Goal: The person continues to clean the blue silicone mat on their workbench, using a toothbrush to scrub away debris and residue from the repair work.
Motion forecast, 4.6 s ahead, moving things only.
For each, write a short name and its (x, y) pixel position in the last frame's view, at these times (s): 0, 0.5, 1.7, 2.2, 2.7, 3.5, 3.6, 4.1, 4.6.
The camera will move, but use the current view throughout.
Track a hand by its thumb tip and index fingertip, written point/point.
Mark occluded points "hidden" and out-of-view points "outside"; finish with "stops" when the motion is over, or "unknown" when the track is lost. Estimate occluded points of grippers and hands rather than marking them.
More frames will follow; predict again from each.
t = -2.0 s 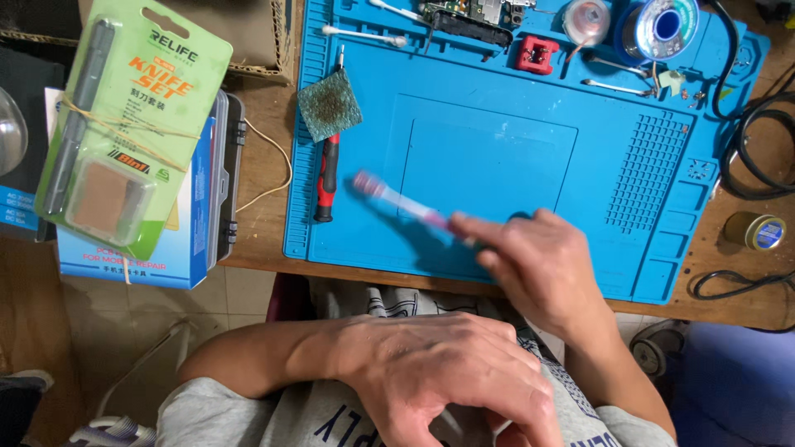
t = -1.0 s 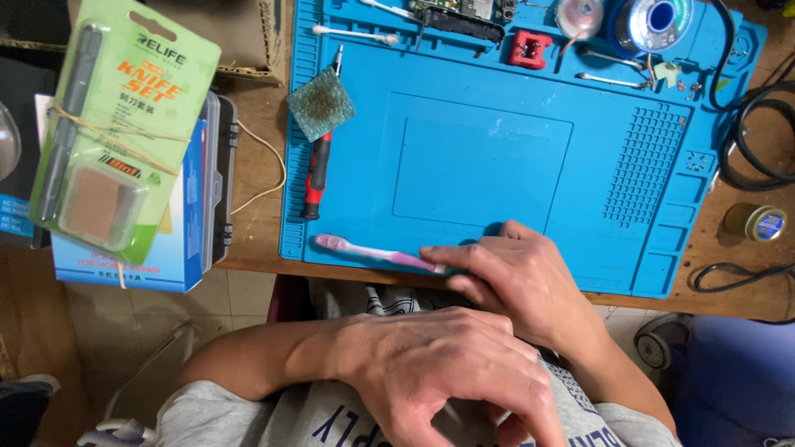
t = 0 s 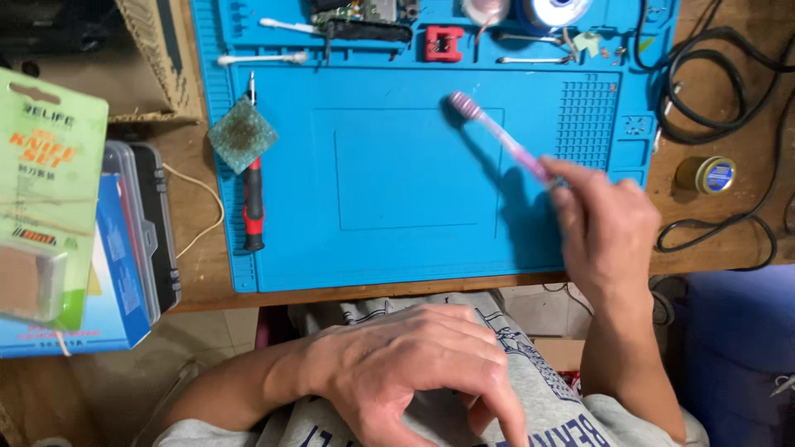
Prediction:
purple and white toothbrush: (519, 153) (519, 223) (568, 313) (640, 252) (595, 285) (605, 291) (631, 243) (577, 248) (556, 224)
left hand: outside/(516, 444) outside/(524, 441) (540, 411)/(552, 407) (579, 394)/(572, 399) (591, 390)/(578, 391) (591, 386)/(580, 391) (593, 385)/(580, 396) (576, 405)/(573, 413) (519, 418)/(547, 430)
right hand: (560, 189)/(546, 164) (573, 247)/(558, 245) (614, 319)/(580, 307) (676, 278)/(654, 257) (638, 303)/(593, 286) (648, 307)/(618, 291) (663, 274)/(648, 245) (618, 277)/(599, 252) (602, 260)/(585, 234)

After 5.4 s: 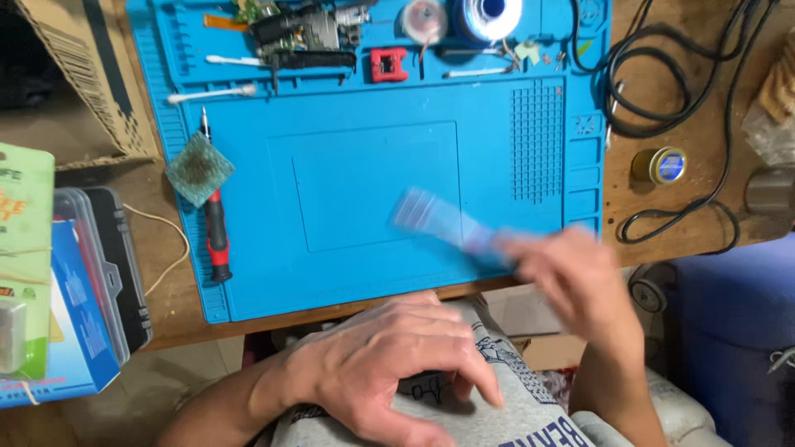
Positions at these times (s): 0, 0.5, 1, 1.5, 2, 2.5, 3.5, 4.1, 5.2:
purple and white toothbrush: (477, 238) (431, 169) (361, 281) (380, 222) (333, 234) (316, 295) (450, 177) (419, 166) (409, 231)
left hand: (455, 445)/(495, 403) outside/(474, 412) (430, 420)/(471, 369) (436, 414)/(470, 367) (428, 414)/(468, 368) (424, 420)/(467, 381) (440, 408)/(474, 363) (443, 406)/(477, 361) (447, 403)/(481, 361)
right hand: (524, 270)/(502, 246) (478, 195)/(460, 165) (425, 276)/(391, 266) (427, 237)/(418, 232) (390, 240)/(360, 223) (369, 295)/(347, 282) (504, 200)/(479, 181) (473, 188)/(445, 169) (438, 272)/(429, 222)

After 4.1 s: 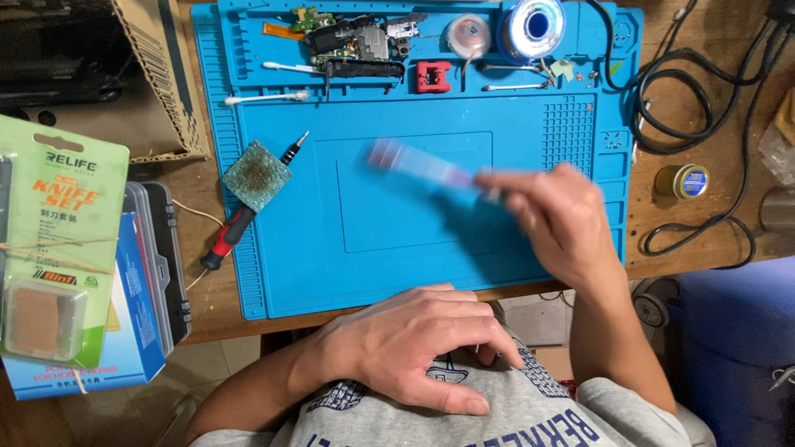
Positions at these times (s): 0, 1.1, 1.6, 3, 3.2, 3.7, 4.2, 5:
purple and white toothbrush: (457, 178) (441, 240) (432, 256) (458, 301) (450, 284) (443, 197) (343, 304) (395, 319)
left hand: (487, 408)/(514, 366) (490, 405)/(518, 366) (485, 405)/(513, 366) outside/(528, 439) outside/(528, 437) outside/(517, 444) outside/(491, 443) outside
right hand: (511, 200)/(481, 181) (470, 279)/(460, 232) (475, 255)/(453, 253) (495, 315)/(466, 290) (482, 306)/(456, 280) (473, 230)/(461, 197) (380, 316)/(354, 299) (438, 326)/(403, 313)

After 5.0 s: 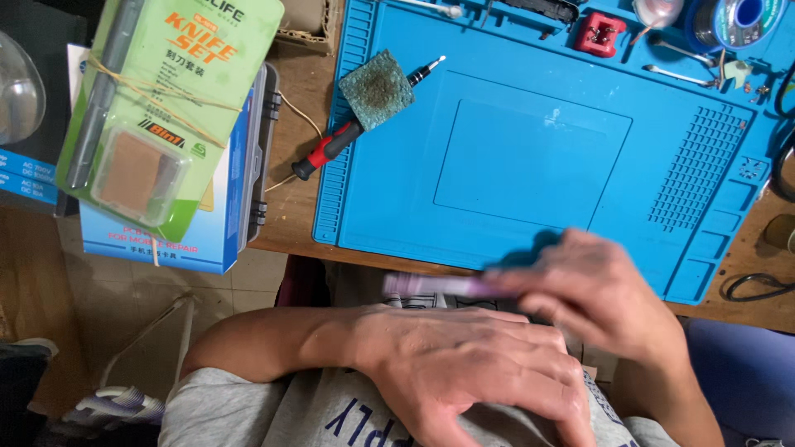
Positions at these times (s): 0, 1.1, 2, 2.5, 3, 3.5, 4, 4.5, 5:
purple and white toothbrush: (477, 288) (557, 301) (649, 308) (660, 326) (685, 322) (732, 378) (751, 347) (788, 234) outside
left hand: outside outside outside outside/(716, 437) outside/(729, 429) outside/(717, 425) (737, 417)/(690, 410) (727, 425)/(675, 399) (704, 417)/(668, 391)
right hand: (528, 309)/(485, 285) (605, 330)/(571, 298) (699, 345)/(665, 320) (710, 353)/(662, 322) (722, 350)/(686, 325) (782, 411)/(741, 378) outside/(778, 359) outside outside

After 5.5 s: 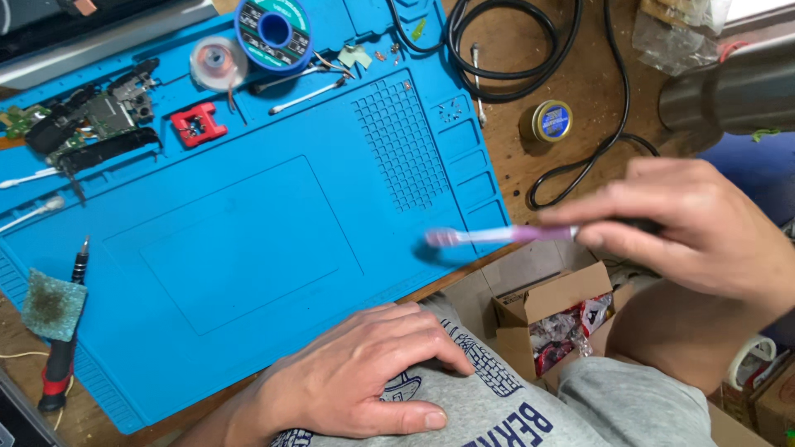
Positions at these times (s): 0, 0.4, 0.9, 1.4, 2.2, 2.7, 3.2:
purple and white toothbrush: (532, 233) (533, 232) (538, 206) (526, 209) (489, 272) (483, 285) (475, 189)
left hand: (448, 413)/(468, 373) (450, 408)/(468, 369) (451, 407)/(470, 369) (451, 406)/(468, 370) (444, 406)/(464, 372) outside outside
right hand: (585, 244)/(546, 215) (575, 229)/(550, 229) (566, 215)/(552, 191) (562, 233)/(541, 197) (519, 276)/(496, 268) (510, 291)/(492, 285) (503, 206)/(480, 192)

